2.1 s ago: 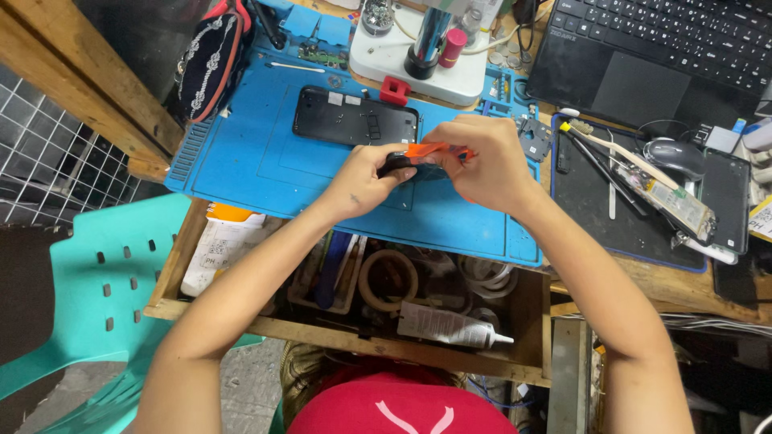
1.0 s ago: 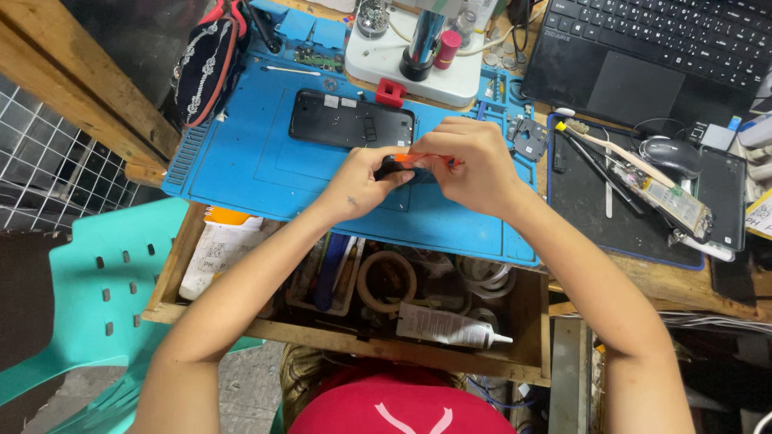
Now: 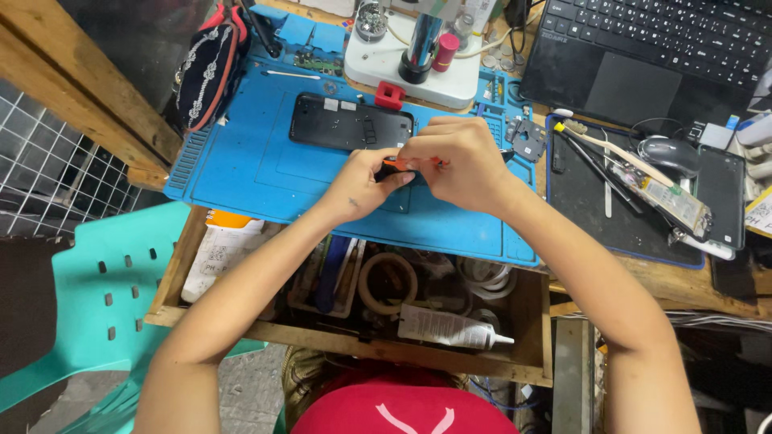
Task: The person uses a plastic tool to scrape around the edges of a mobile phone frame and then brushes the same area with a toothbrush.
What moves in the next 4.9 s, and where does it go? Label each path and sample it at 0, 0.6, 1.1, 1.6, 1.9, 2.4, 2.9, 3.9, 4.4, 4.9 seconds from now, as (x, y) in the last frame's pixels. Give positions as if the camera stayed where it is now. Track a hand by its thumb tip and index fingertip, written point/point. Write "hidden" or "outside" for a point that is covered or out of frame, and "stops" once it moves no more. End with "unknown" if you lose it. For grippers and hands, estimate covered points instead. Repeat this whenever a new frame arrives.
black phone frame with screen: (420, 177) (386, 173) (408, 177) (419, 175) (422, 177) (427, 177) (426, 176) (423, 176) (428, 174) (432, 175)
orange plastic card: (413, 164) (407, 162) (411, 161) (418, 156) (419, 154) (415, 164) (412, 163) (411, 162) (439, 156) (427, 159)
left hand: (414, 177)/(417, 161) (412, 179)/(411, 166) (391, 153)/(416, 157) stops
right hand: (419, 157)/(405, 159) (415, 162)/(404, 162) (423, 164)/(408, 159) (428, 162)/(407, 149) (426, 162)/(418, 151) (440, 154)/(423, 153) (442, 157)/(419, 153) (436, 159)/(420, 155) (452, 147)/(437, 145) (447, 154)/(432, 149)

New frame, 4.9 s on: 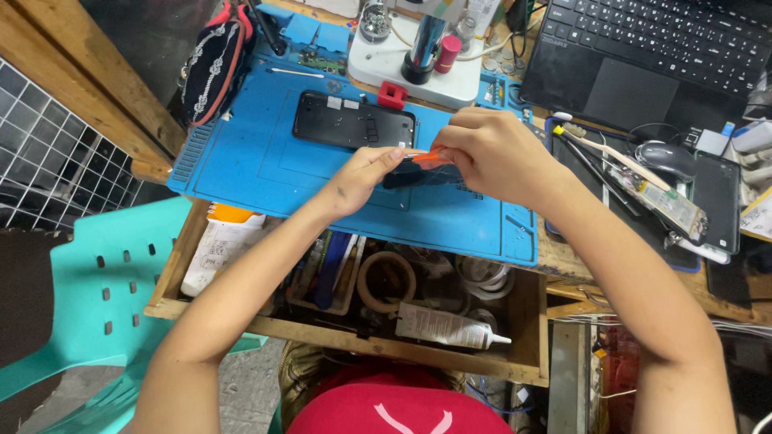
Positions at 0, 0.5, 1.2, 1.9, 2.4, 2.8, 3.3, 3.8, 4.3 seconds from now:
orange plastic card: (433, 158) (425, 159) (417, 164) (423, 163) stops
right hand: (452, 153)/(438, 148) (449, 157)/(435, 151) (436, 163)/(427, 159) (441, 160)/(430, 156) (436, 160)/(426, 152) (440, 162)/(425, 149) (446, 151)/(435, 147) (449, 153)/(435, 151) (454, 152)/(438, 147)

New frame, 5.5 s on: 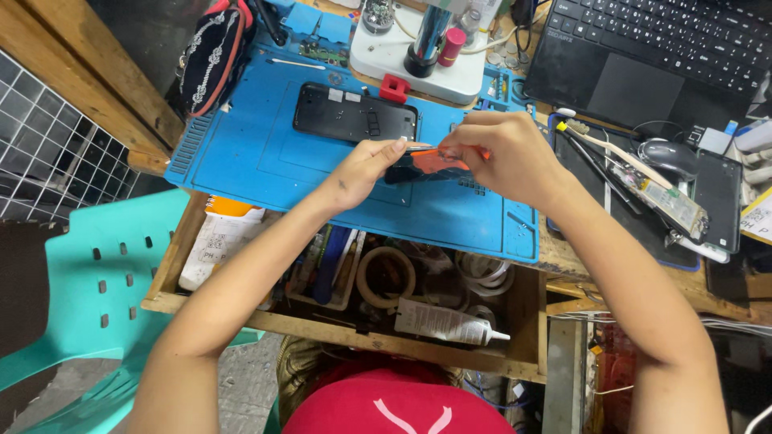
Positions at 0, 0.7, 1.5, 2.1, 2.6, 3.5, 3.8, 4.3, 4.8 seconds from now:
black phone frame with screen: (437, 175) (436, 177) (434, 176) (436, 176) (435, 175) (436, 174) (408, 175) stops
orange plastic card: (437, 159) (430, 160) (426, 162) (431, 159) (428, 159) (432, 158) (427, 161) (420, 162) (419, 166)
right hand: (459, 148)/(447, 148) (457, 151)/(436, 147) (452, 154)/(432, 153) (456, 151)/(438, 146) (452, 150)/(441, 151) (448, 156)/(439, 151) (426, 177)/(428, 159) (425, 165)/(426, 160) (431, 168)/(424, 162)

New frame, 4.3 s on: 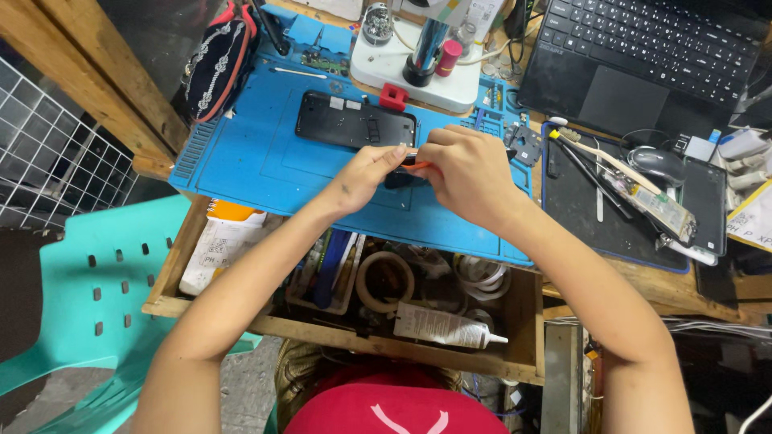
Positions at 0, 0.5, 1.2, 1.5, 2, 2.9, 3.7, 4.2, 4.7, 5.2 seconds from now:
orange plastic card: (417, 168) (416, 171) (411, 176) (411, 176) (411, 177) (413, 179) (412, 179) (413, 182) stops
left hand: (402, 146)/(425, 163) (405, 153)/(427, 155) (406, 155)/(427, 154) stops
right hand: (422, 171)/(423, 166) (428, 174)/(421, 167) (427, 179)/(423, 174) (425, 181)/(422, 175) (423, 182)/(421, 177) (425, 186)/(420, 180) stops

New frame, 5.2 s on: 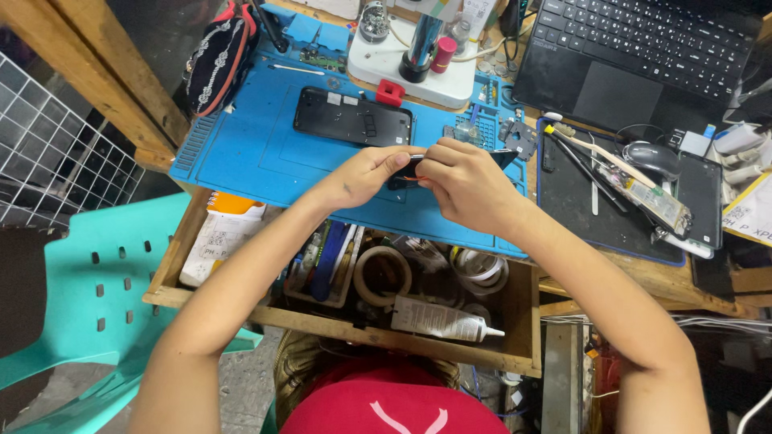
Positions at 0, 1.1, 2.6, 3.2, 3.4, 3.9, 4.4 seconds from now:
black phone frame with screen: (409, 170) (409, 172) (460, 173) (459, 176) (454, 174) (450, 174) (445, 163)
orange plastic card: (415, 180) (420, 183) (609, 397) (630, 393) (638, 391) (656, 226) (524, 129)
left hand: (408, 156)/(428, 153) (408, 158)/(429, 153) (408, 152)/(436, 160) (416, 185)/(433, 160) (413, 183)/(429, 159) (410, 178)/(421, 158) (412, 168)/(420, 156)
right hand: (425, 185)/(423, 179) (428, 187)/(425, 180) (599, 380)/(601, 373) (596, 383)/(607, 380) (645, 372)/(658, 368) (673, 220)/(695, 214) (528, 139)/(534, 122)

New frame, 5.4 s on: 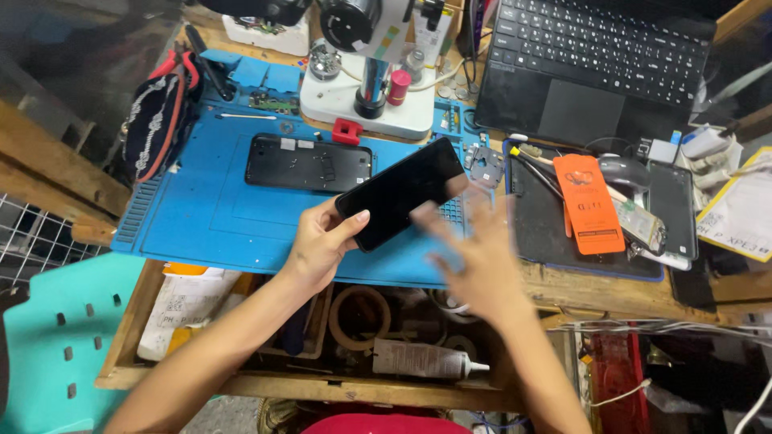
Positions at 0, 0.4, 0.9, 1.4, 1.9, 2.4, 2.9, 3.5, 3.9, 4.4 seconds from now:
black phone frame with screen: (401, 193) (398, 190) (384, 176) (379, 160) (383, 154) (385, 156) (387, 163) (386, 157) (349, 124) (353, 128)
cream toothbrush: (545, 162) (545, 162) (545, 162) (595, 128) (401, 225) (421, 209) (455, 152) (428, 203) (395, 267) (457, 268)
left hand: (364, 215)/(371, 203) (360, 215)/(365, 204) (344, 204)/(346, 196) (348, 195)/(348, 171) (343, 191)/(348, 186) (349, 190)/(347, 192) (353, 199)/(358, 185) (347, 196)/(346, 188) (311, 166)/(311, 160) (312, 173)/(314, 160)
right hand: (434, 252)/(429, 222) (541, 180)/(542, 160) (600, 178)/(597, 165) (582, 151)/(587, 148) (428, 240)/(411, 210) (445, 227)/(426, 196) (453, 197)/(441, 156) (451, 221)/(436, 202) (424, 293)/(403, 258) (467, 309)/(455, 262)

